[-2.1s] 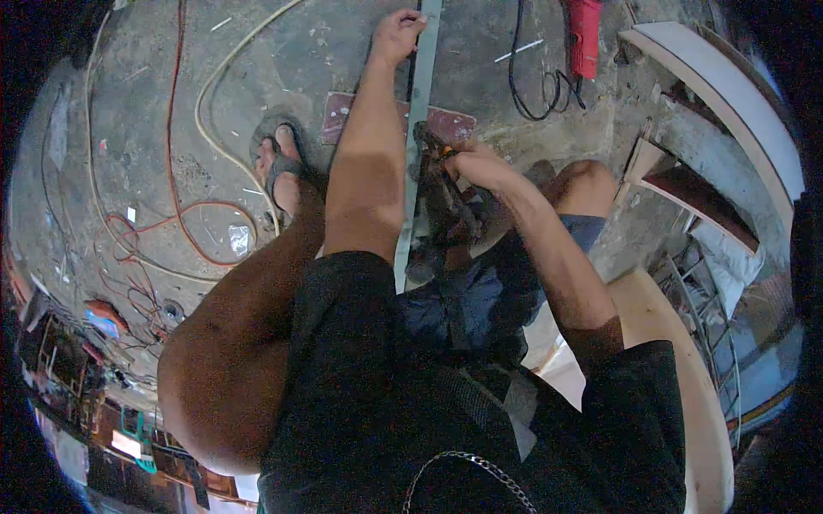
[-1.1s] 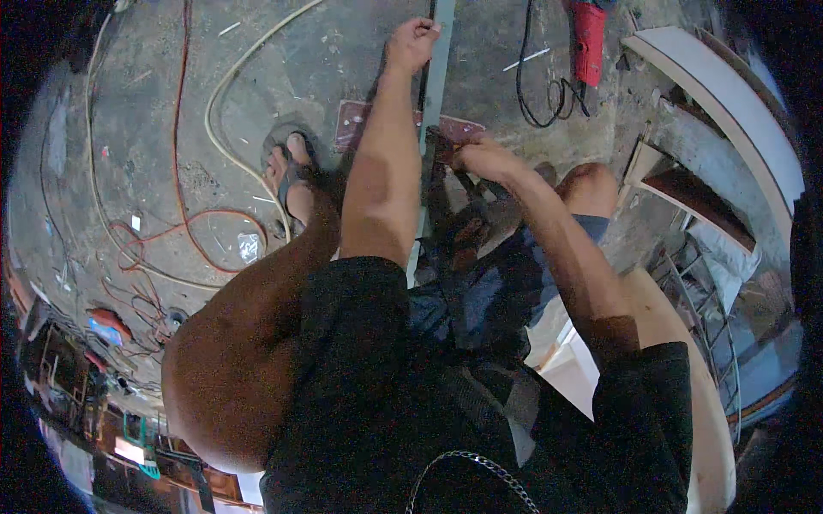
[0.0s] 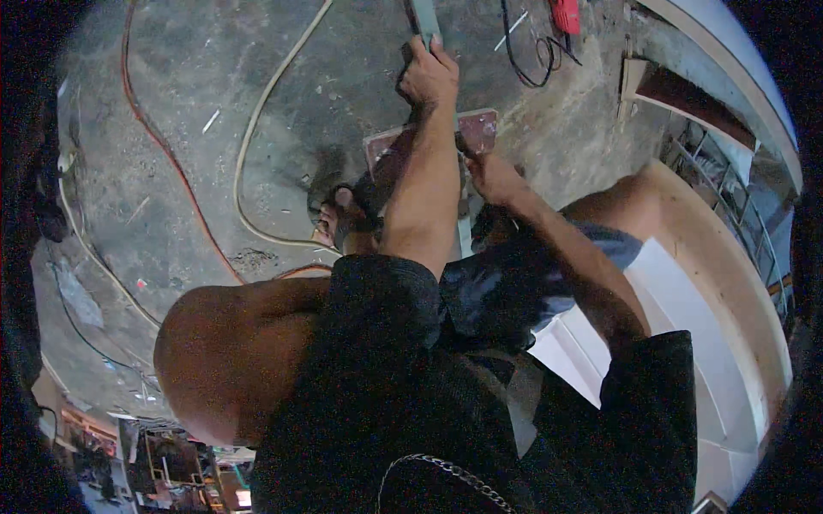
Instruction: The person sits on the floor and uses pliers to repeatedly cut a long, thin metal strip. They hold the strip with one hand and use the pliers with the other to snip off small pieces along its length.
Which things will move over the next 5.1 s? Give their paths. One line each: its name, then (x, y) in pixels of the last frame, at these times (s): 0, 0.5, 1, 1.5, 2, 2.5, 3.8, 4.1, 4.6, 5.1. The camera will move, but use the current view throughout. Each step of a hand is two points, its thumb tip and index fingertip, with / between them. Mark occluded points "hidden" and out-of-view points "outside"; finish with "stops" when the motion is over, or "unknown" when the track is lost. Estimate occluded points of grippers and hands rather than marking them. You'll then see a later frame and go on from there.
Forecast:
long grey-green metal strip: (428, 28) (448, 119) (438, 107) (423, 128) (422, 80) (438, 88) (444, 97) (452, 97) (449, 104) (444, 112)
black long-handled pliers: (468, 157) (457, 177) (533, 145) (548, 128) (532, 149) (498, 173) (495, 160) (493, 161) (471, 159) (493, 167)
left hand: (438, 41)/(419, 41) (430, 40)/(408, 41) (423, 26)/(401, 25) (426, 96)/(402, 98) (417, 13)/(383, 6) (444, 27)/(406, 17) (432, 27)/(396, 20) (438, 26)/(403, 19) (434, 27)/(397, 25) (430, 28)/(392, 24)
right hand: (472, 167)/(473, 160) (462, 183)/(470, 181) (530, 147)/(519, 146) (549, 135)/(534, 125) (527, 157)/(509, 148) (501, 172)/(490, 177) (467, 144)/(468, 147) (468, 145)/(475, 141) (470, 171)/(475, 170) (490, 163)/(491, 161)

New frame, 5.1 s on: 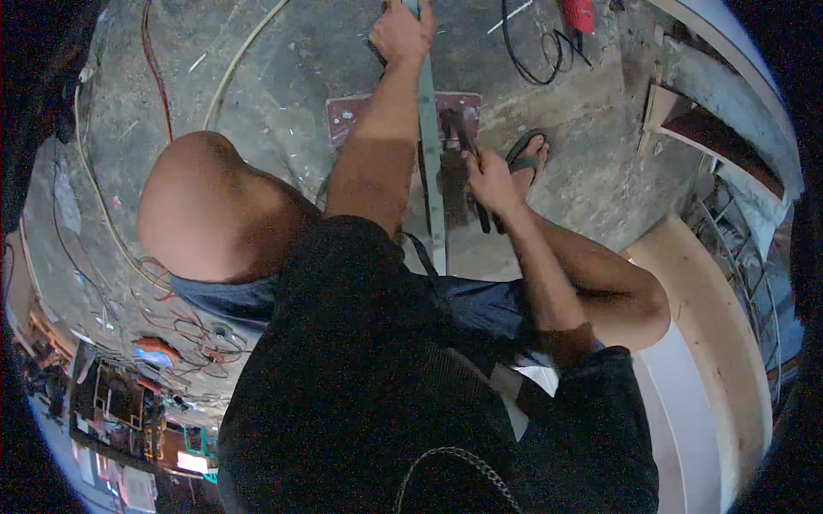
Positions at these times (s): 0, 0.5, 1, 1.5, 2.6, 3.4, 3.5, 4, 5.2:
black long-handled pliers: (471, 159) (465, 167) (475, 164) (476, 162) (434, 162) (459, 163) (461, 164) (469, 158) (466, 149)
left hand: (421, 5)/outside (419, 3)/outside outside (429, 0)/outside (427, 5)/(389, 3) outside/(385, 2) outside/(387, 1) (443, 13)/(411, 2) (426, 18)/(392, 5)
right hand: (466, 153)/(471, 154) (457, 158)/(452, 157) (456, 147)/(448, 145) (459, 144)/(455, 148) (434, 165)/(444, 174) (447, 148)/(445, 151) (438, 146)/(439, 148) (448, 131)/(452, 141) (432, 127)/(446, 147)

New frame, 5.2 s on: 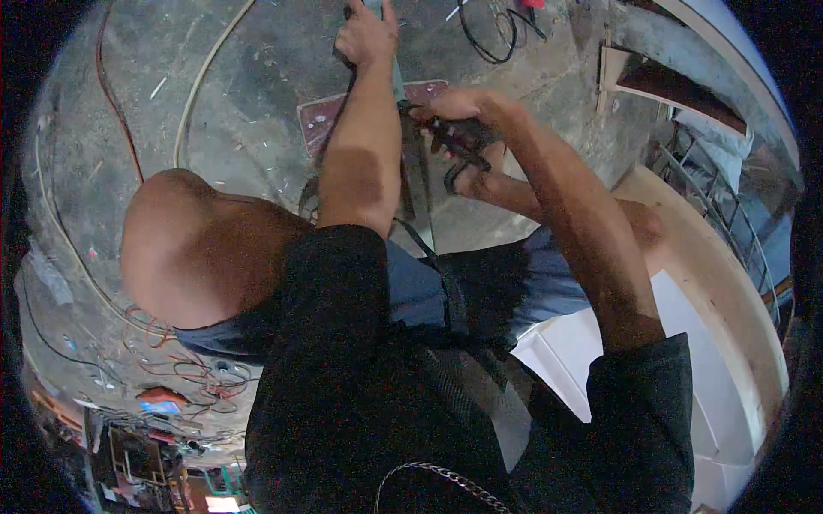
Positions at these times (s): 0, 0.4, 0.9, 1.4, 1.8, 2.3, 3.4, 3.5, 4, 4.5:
black long-handled pliers: (444, 134) (441, 136) (437, 144) (421, 132) (409, 150) (498, 140) (447, 153) (451, 148) (456, 138) (451, 121)
left hand: (384, 12)/(347, 4) (384, 2)/(350, 1) (381, 5)/(346, 2) (384, 7)/(344, 6) (379, 6)/(344, 8) outside (384, 12)/(367, 18) (386, 11)/(369, 18) (391, 12)/(373, 20) (395, 10)/(375, 16)
right hand: (409, 117)/(423, 135) (419, 117)/(429, 130) (408, 121)/(414, 146) (427, 152)/(428, 146) (414, 160)/(424, 161) (488, 140)/(475, 127) (449, 156)/(430, 147) (448, 147)/(432, 144) (441, 132)/(444, 138) (417, 105)/(433, 119)

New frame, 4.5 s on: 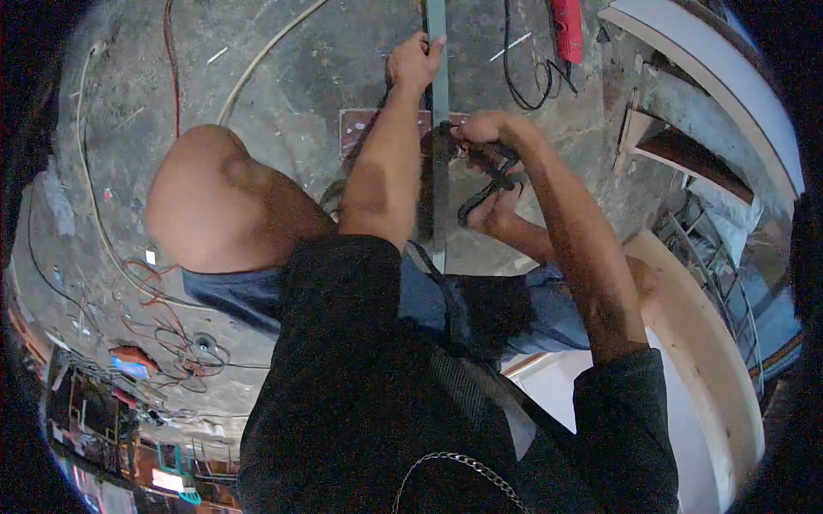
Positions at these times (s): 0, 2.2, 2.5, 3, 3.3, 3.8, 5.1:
long grey-green metal strip: (440, 93) (443, 109) (442, 109) (444, 112) (446, 111) (444, 115) (436, 121)
black long-handled pliers: (478, 154) (472, 184) (475, 176) (473, 176) (475, 179) (472, 179) (493, 173)
left hand: (448, 41)/(429, 42) (440, 39)/(424, 44) (440, 39)/(423, 43) (440, 40)/(426, 45) (443, 39)/(425, 41) (442, 43)/(419, 40) outside
right hand: (451, 133)/(463, 149) (471, 183)/(465, 181) (463, 170)/(457, 168) (452, 162)/(457, 162) (453, 153)/(457, 164) (452, 149)/(460, 173) (492, 173)/(476, 176)

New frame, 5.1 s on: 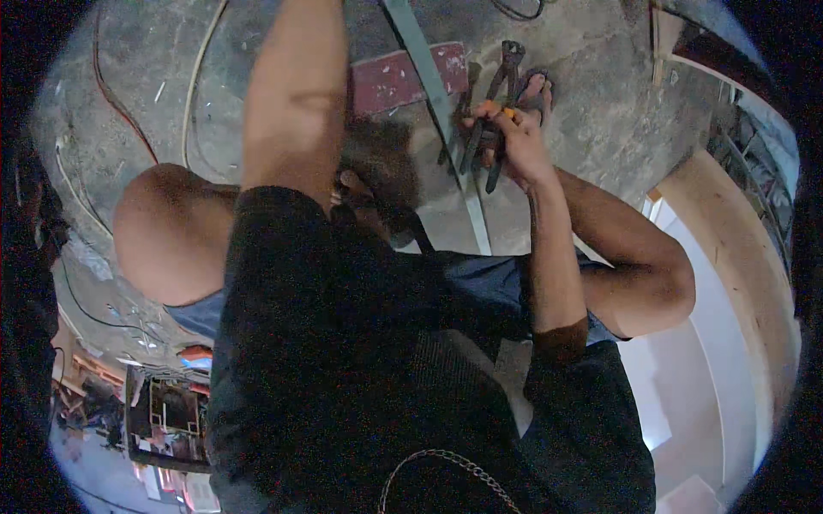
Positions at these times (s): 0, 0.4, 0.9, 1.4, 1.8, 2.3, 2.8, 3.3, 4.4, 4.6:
long grey-green metal strip: (423, 62) (428, 63) (407, 18) (415, 62) (417, 60) (418, 51) (424, 65) (425, 70) (412, 47) (416, 42)
black long-handled pliers: (495, 109) (485, 146) (459, 83) (470, 129) (467, 125) (474, 121) (468, 118) (444, 121) (472, 116) (476, 111)
left hand: outside outside outside (413, 38)/(404, 39) (415, 38)/(405, 36) (419, 15)/(397, 16) outside outside outside outside
right hand: (494, 110)/(476, 116) (477, 143)/(472, 151) (459, 88)/(448, 98) (467, 125)/(465, 139) (458, 118)/(459, 130) (453, 107)/(459, 121) (443, 108)/(469, 118) (444, 134)/(455, 145) (462, 117)/(460, 123) (462, 112)/(466, 115)

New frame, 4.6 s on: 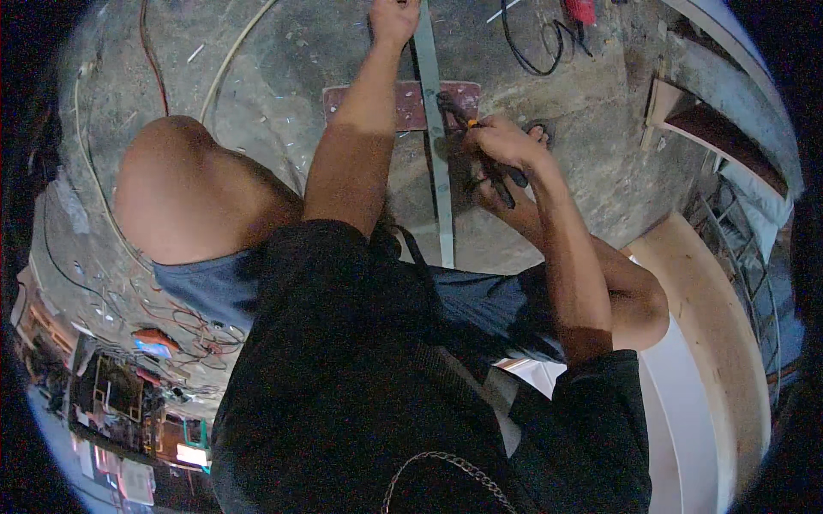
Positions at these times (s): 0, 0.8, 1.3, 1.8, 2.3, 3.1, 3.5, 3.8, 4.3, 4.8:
long grey-green metal strip: (430, 72) (432, 66) (437, 76) (425, 88) (427, 81) (436, 74) outside hidden outside outside
black long-handled pliers: (476, 144) (479, 134) (459, 140) (493, 130) (472, 159) (470, 148) (452, 152) (452, 150) (453, 146) (434, 147)
left hand: outside outside outside outside outside outside (418, 6)/(398, 2) (419, 7)/(399, 6) (410, 11)/(393, 9) (412, 27)/(394, 30)
right hand: (465, 142)/(466, 146) (438, 108)/(456, 129) (447, 130)/(461, 141) (474, 132)/(468, 153) (461, 148)/(461, 158) (452, 133)/(458, 135) (436, 133)/(437, 133) (461, 71)/(461, 75) (442, 123)/(444, 127) (419, 111)/(419, 117)

